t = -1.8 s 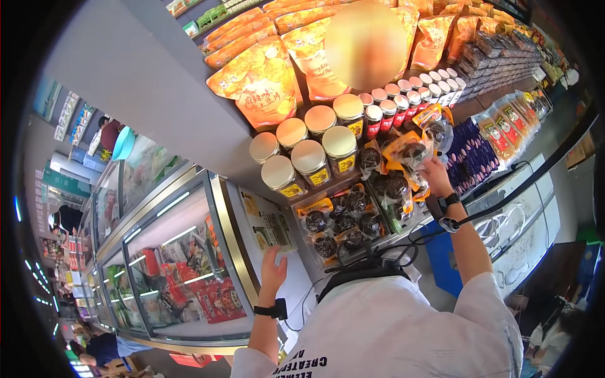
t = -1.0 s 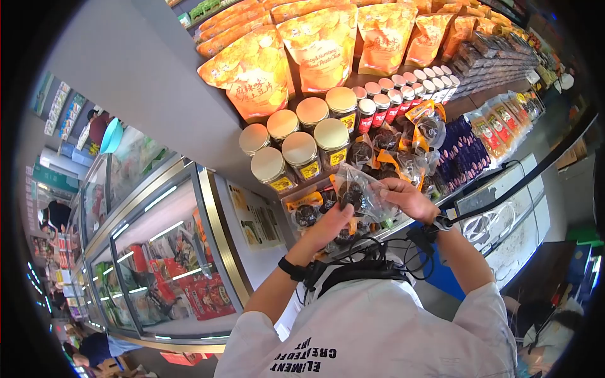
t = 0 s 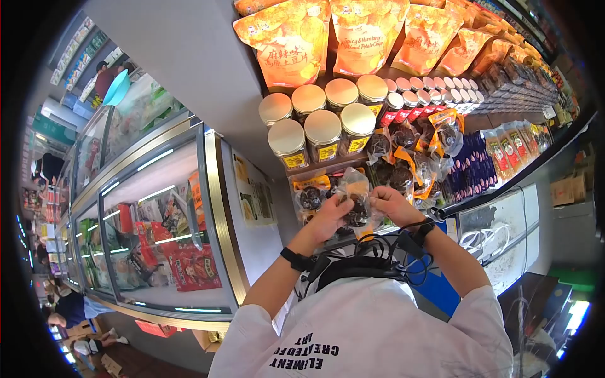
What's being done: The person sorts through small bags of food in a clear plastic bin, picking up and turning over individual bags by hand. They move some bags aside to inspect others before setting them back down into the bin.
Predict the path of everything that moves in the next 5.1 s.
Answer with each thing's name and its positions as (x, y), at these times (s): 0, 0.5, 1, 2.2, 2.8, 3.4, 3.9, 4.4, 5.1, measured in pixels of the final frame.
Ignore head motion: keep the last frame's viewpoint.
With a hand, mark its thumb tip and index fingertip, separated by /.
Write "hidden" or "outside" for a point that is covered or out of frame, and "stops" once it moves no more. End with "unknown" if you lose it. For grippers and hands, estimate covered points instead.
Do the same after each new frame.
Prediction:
clear bag of dark round food with orange top: (355, 203) (349, 197) (342, 188) (338, 182) (347, 179) (337, 186) (338, 180) stops
left hand: (349, 197)/(358, 193) (355, 191)/(354, 186) (334, 186)/(329, 182) (312, 198)/(310, 179) (313, 199)/(313, 179) (313, 200)/(311, 178) (321, 194)/(316, 178) (330, 193)/(335, 172) (329, 192)/(329, 175)
right hand: (371, 198)/(373, 205) (365, 195)/(363, 181) (337, 191)/(345, 182) (335, 184)/(334, 189) (336, 186)/(344, 183) (332, 191)/(331, 194) (329, 186)/(329, 187) (335, 184)/(327, 196) (339, 177)/(336, 200)

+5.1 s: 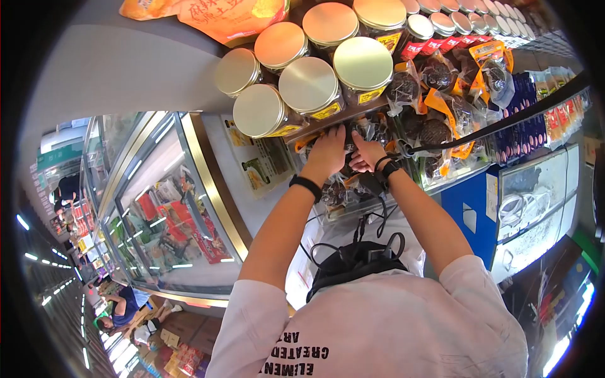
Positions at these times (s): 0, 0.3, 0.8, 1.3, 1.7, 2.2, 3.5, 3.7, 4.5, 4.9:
clear bag of dark round food with orange top: hidden hidden hidden hidden hidden (499, 102) (389, 145) (387, 144) (383, 173) (385, 170)
left hand: (341, 153)/(340, 131) (304, 200)/(299, 181) (298, 235)/(291, 223) (303, 212)/(298, 199) unknown
right hand: (352, 130)/(353, 158) (351, 131)/(352, 158) (360, 136)/(366, 149) (493, 143)/(484, 141) (454, 132)/(464, 125) (527, 113)/(517, 118) (489, 182)/(476, 172) (500, 201)/(492, 193) (397, 178)/(382, 159) (403, 181)/(396, 180)

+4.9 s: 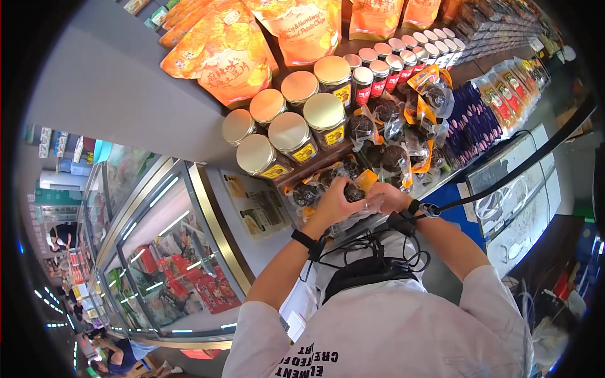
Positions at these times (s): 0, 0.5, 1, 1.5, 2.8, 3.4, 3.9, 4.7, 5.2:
clear bag of dark round food with orange top: (355, 191) (358, 185) (357, 171) (355, 171) (341, 175) (341, 171) (350, 168) stops
left hand: (364, 203)/(351, 183) (368, 199)/(356, 170) (360, 179)/(354, 152) (353, 180)/(357, 153) (329, 191)/(327, 171) (322, 192)/(323, 174) (285, 239)/(279, 227) (295, 256)/(285, 249) (326, 305)/(316, 303)
right hand: (371, 196)/(366, 197) (370, 172)/(358, 173) (377, 190)/(368, 194) (354, 184)/(356, 178) (351, 172)/(341, 161) (347, 171)/(340, 155) (398, 147)/(399, 132) (410, 158)/(412, 142) (409, 174)/(391, 157)

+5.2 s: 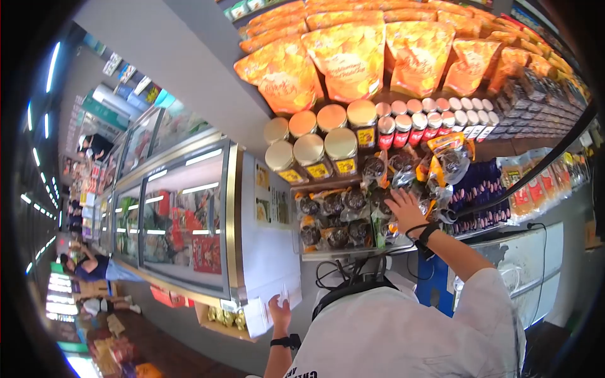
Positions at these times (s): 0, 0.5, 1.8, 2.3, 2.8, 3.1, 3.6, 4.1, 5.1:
clear bag of dark round food with orange top: hidden hidden (368, 201) (360, 228) (330, 226) (347, 231) (353, 220) (358, 222) (361, 220)
left hand: (285, 301)/(278, 295) (287, 306)/(280, 301) (346, 233)/(345, 219) (371, 235)/(347, 208) (340, 230)/(320, 216) (353, 240)/(338, 222) (356, 227)/(355, 220) (362, 228)/(352, 225) (366, 222)/(346, 218)
right hand: (398, 221)/(387, 200) (397, 234)/(393, 208) (383, 180)/(380, 183) (375, 208)/(370, 213) (344, 228)/(350, 217) (347, 230)/(347, 230) (357, 222)/(366, 211) (383, 225)/(383, 220) (425, 232)/(423, 232)

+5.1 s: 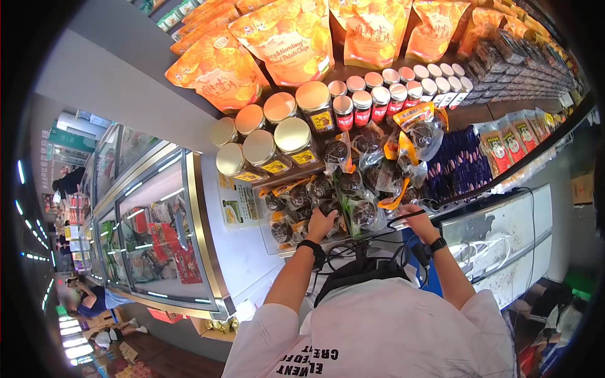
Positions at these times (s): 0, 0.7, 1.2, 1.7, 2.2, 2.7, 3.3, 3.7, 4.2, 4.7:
clear bag of dark round food with orange top: (423, 134) (423, 134) (423, 134) (423, 134) (421, 134) (421, 133) (426, 141) (430, 149) (339, 182) (300, 211)
left hand: (337, 211)/(316, 209) (300, 244)/(292, 239) (278, 280)/(276, 277) (279, 276)/(278, 273) (321, 222)/(309, 218) (335, 216)/(314, 209) (334, 214)/(313, 209) (329, 221)/(312, 211) (324, 199)/(315, 186) (315, 220)/(296, 197)
right hand: (402, 215)/(400, 214) (375, 213)/(378, 197) (365, 210)/(370, 195) (411, 185)/(412, 187) (432, 144)/(429, 143) (428, 137)/(425, 144) (446, 148)/(440, 145) (461, 158)/(449, 151) (362, 171)/(354, 174) (316, 203)/(316, 207)

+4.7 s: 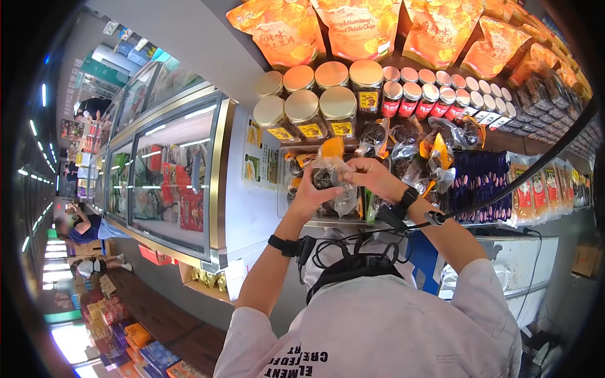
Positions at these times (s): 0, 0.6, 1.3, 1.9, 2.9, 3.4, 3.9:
clear bag of dark round food with orange top: (328, 177) (345, 200) (343, 210) (336, 204) (333, 199) (336, 203) (335, 204)
left hand: (341, 189)/(327, 162) (334, 217)/(337, 188) (343, 223)/(347, 196) (329, 214)/(343, 194) (335, 204)/(338, 192) (349, 190)/(339, 200) (347, 195)/(342, 200)
right hand: (346, 173)/(345, 178) (358, 216)/(361, 210) (347, 223)/(347, 191) (347, 220)/(354, 204) (345, 208)/(344, 195) (333, 214)/(346, 196) (334, 215)/(345, 199)

